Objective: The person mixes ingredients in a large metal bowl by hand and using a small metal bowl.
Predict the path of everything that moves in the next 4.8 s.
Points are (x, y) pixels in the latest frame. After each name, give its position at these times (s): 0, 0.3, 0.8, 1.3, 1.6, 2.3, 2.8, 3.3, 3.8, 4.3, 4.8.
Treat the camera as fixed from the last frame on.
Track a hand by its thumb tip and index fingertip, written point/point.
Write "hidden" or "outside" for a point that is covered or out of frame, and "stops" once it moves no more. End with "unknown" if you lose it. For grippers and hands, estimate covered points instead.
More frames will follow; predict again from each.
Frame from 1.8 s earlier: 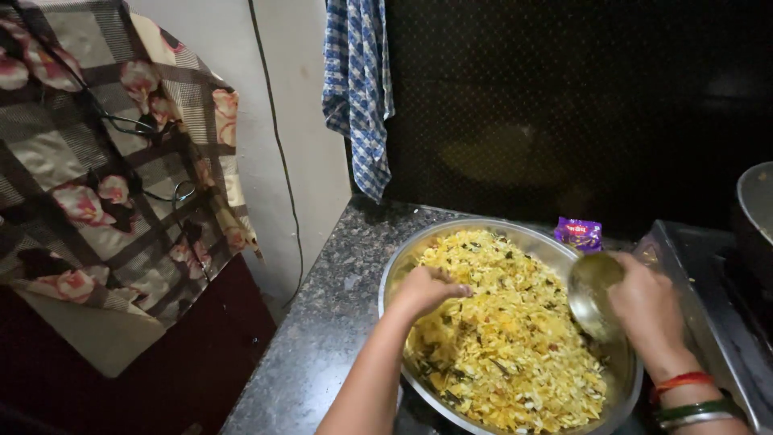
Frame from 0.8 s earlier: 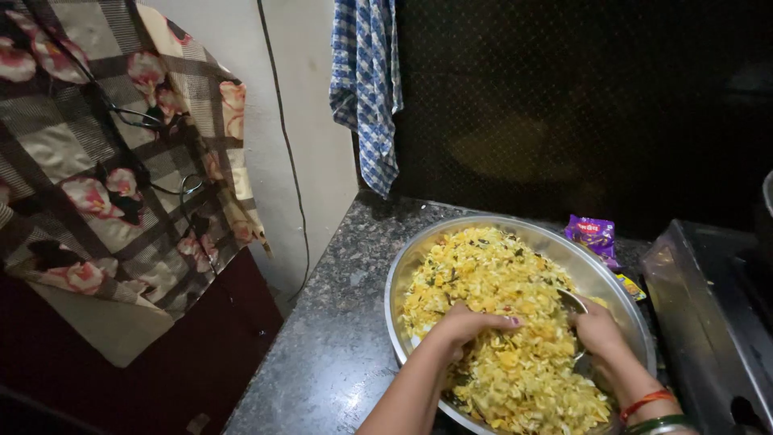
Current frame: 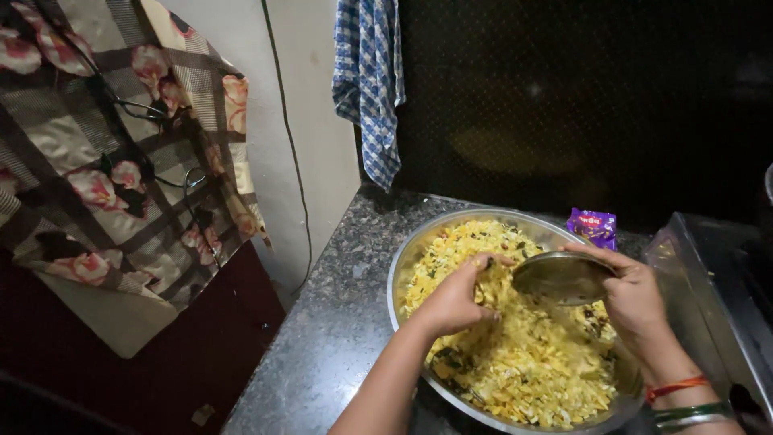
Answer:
small steel bowl: (563, 278) (603, 285) (616, 338) (580, 326) (575, 308) (574, 255) (572, 245) (497, 219) (483, 208) (445, 233) (489, 240)
yellow flaked snack mixture: (512, 324) (512, 321) (512, 316) (511, 317) (503, 317) (510, 319) (511, 314) (494, 303) (491, 300) (484, 310) (496, 314)
left hand: (499, 318)/(509, 263) (492, 324)/(478, 272) (510, 346)/(443, 312) (519, 347)/(457, 303) (501, 326)/(468, 273) (492, 281)/(482, 253) (462, 273)/(457, 259) (441, 257)/(425, 243) (430, 250)/(418, 245) (407, 247)/(405, 238) (403, 246)/(406, 241)
right hand: (597, 289)/(572, 248) (635, 271)/(628, 248) (614, 310)/(627, 308) (577, 329)/(566, 306) (568, 302)/(563, 280) (611, 256)/(596, 221) (591, 247)/(580, 217) (516, 228)/(493, 204) (503, 210)/(479, 188) (455, 234)/(434, 224) (510, 246)/(470, 232)

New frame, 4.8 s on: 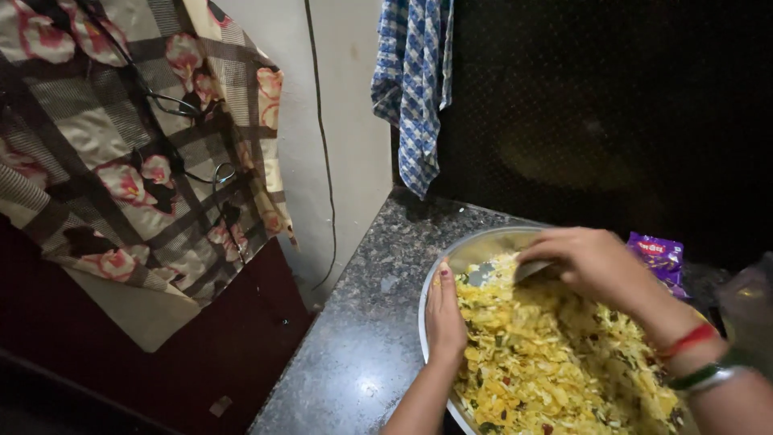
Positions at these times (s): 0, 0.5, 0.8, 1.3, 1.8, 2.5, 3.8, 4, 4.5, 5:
small steel bowl: (540, 272) (547, 244) (501, 256) (575, 288) (581, 291) (630, 293) (691, 343) (700, 336) (682, 368) (632, 345)
yellow flaked snack mixture: (543, 356) (537, 343) (531, 348) (560, 362) (559, 368) (563, 358) (566, 362) (568, 365) (563, 362) (556, 357)
left hand: (442, 270)/(444, 261) (450, 270)/(451, 262) (449, 268)/(448, 256) (458, 268)/(454, 270) (458, 269)/(461, 276) (483, 266)/(483, 280) (500, 297)/(467, 306) (503, 301)/(469, 311) (518, 311)/(470, 311) (537, 296)/(488, 301)
right hand: (564, 280)/(518, 260) (574, 245)/(550, 222) (525, 249)/(494, 234) (599, 292)/(545, 272) (613, 310)/(570, 282) (658, 284)/(643, 259) (711, 344)/(715, 318) (718, 344)/(726, 313) (700, 360)/(704, 325) (637, 339)/(618, 310)

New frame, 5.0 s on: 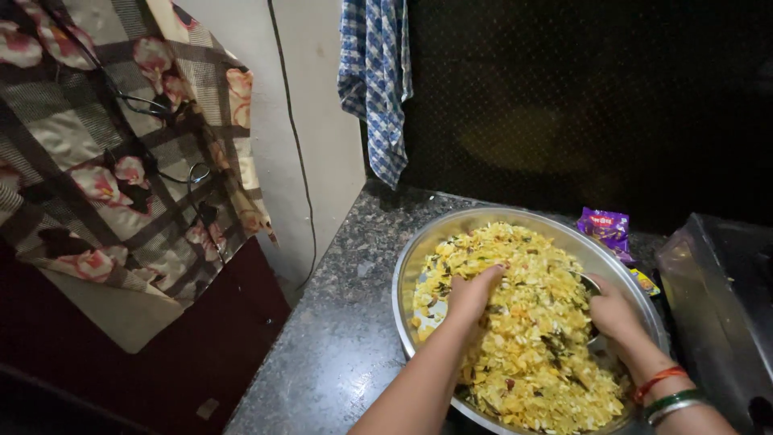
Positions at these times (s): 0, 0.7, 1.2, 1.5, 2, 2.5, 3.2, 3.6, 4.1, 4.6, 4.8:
small steel bowl: (589, 308) (590, 271) (636, 331) (617, 336) (589, 315) (570, 254) (636, 331) (620, 348) (590, 322) (583, 269) (621, 306)
yellow flaked snack mixture: (522, 325) (529, 327) (525, 316) (523, 318) (523, 320) (524, 323) (527, 312) stops
left hand: (499, 269)/(458, 278) (497, 234)/(513, 251) (496, 286)/(448, 285) (508, 305)/(444, 285) (530, 293)/(471, 280) (500, 230)/(504, 225) (504, 303)/(464, 289) (522, 312)/(473, 293) (518, 296)/(475, 283) (485, 264)/(463, 277) (495, 277)/(467, 272)
right hand: (594, 302)/(576, 278) (623, 278)/(586, 236) (662, 304)/(661, 297) (634, 317)/(630, 305) (586, 304)/(569, 289) (612, 272)/(583, 226) (658, 299)/(663, 298) (629, 343)/(605, 335) (584, 330)/(579, 298) (618, 287)/(599, 238) (637, 298)/(640, 253)

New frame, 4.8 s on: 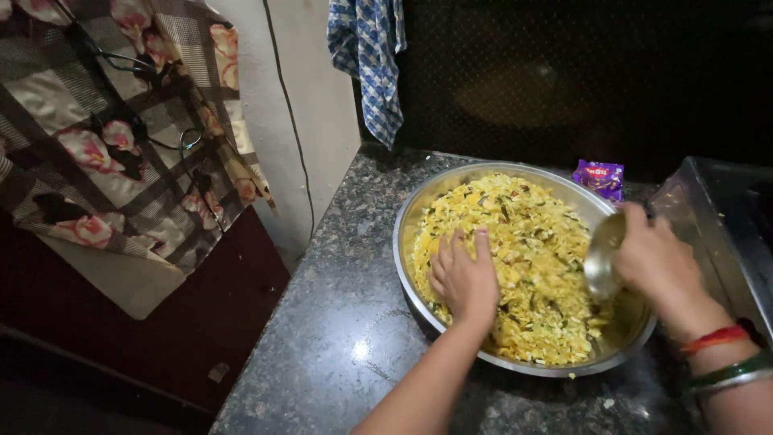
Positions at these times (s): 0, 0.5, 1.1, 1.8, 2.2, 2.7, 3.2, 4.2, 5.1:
small steel bowl: (606, 256) (609, 301) (602, 297) (552, 295) (533, 310) (532, 312) (552, 314) (572, 281) (568, 224)
left hand: (484, 231)/(457, 230) (576, 351)/(560, 269) (555, 305)/(516, 240) (483, 242)/(455, 232) (479, 243)/(454, 234) (477, 241)/(454, 235) (475, 242)/(455, 235) (489, 237)/(459, 226) (468, 231)/(459, 225)
right hand: (622, 247)/(627, 203) (619, 275)/(631, 271) (608, 305)/(628, 276) (574, 263)/(586, 288) (554, 277)/(560, 309) (556, 278)/(558, 307) (562, 289)/(568, 296) (584, 275)/(595, 264) (600, 241)/(587, 213)

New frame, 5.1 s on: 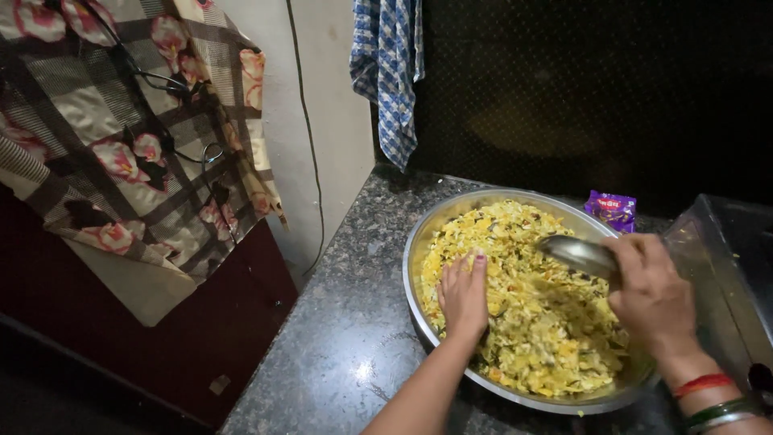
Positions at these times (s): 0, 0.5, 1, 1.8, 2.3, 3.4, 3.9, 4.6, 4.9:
small steel bowl: (581, 257) (624, 266) (587, 280) (599, 242) (595, 244) (578, 234) (628, 256) (591, 285) (596, 263)
left hand: (481, 259)/(472, 252) (478, 257)/(460, 256) (504, 266)/(470, 253) (510, 219)/(526, 225) (463, 222)/(448, 224) (493, 195)/(492, 198) (476, 221)/(469, 255) (527, 264)/(511, 269) (539, 259)/(507, 233)
right hand: (613, 276)/(600, 247) (642, 283)/(650, 244) (587, 300)/(584, 285) (641, 264)/(628, 217) (612, 264)/(618, 229) (598, 247)/(586, 204) (663, 272)/(655, 228) (595, 300)/(585, 285) (598, 274)/(592, 231)

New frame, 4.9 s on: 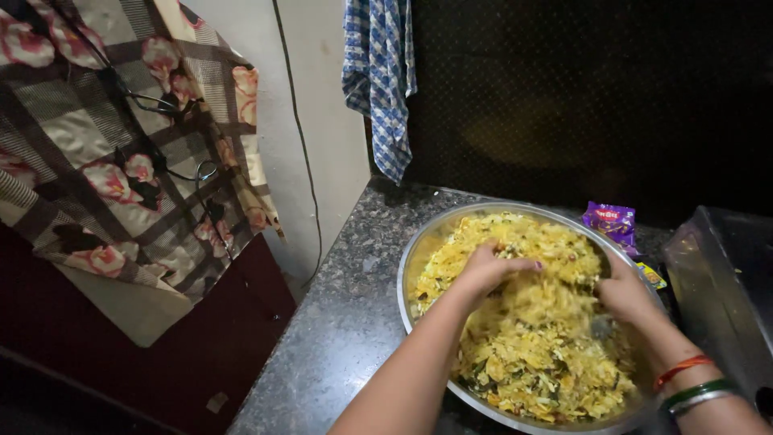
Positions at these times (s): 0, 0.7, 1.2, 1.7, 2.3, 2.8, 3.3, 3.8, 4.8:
small steel bowl: (595, 268) (635, 276) (629, 317) (595, 300) (584, 259) (640, 321) (617, 327) (591, 270) (601, 331)
yellow flaked snack mixture: (525, 314) (531, 304) (524, 306) (521, 309) (527, 312) (522, 302) (518, 298) (527, 301) (521, 295)
left hand: (537, 266)/(505, 239) (502, 277)/(468, 276) (515, 312)/(467, 299) (532, 301)/(482, 277) (531, 290)/(537, 250) (544, 309)/(479, 275) (564, 378)/(537, 286) (546, 323)/(502, 250) (518, 307)/(453, 303)
right hand: (598, 279)/(591, 236) (648, 284)/(655, 243) (639, 321)/(642, 298) (590, 308)/(585, 282) (618, 275)/(595, 223) (652, 296)/(670, 281) (631, 328)/(632, 299) (614, 290)/(614, 239) (605, 339)/(603, 312)

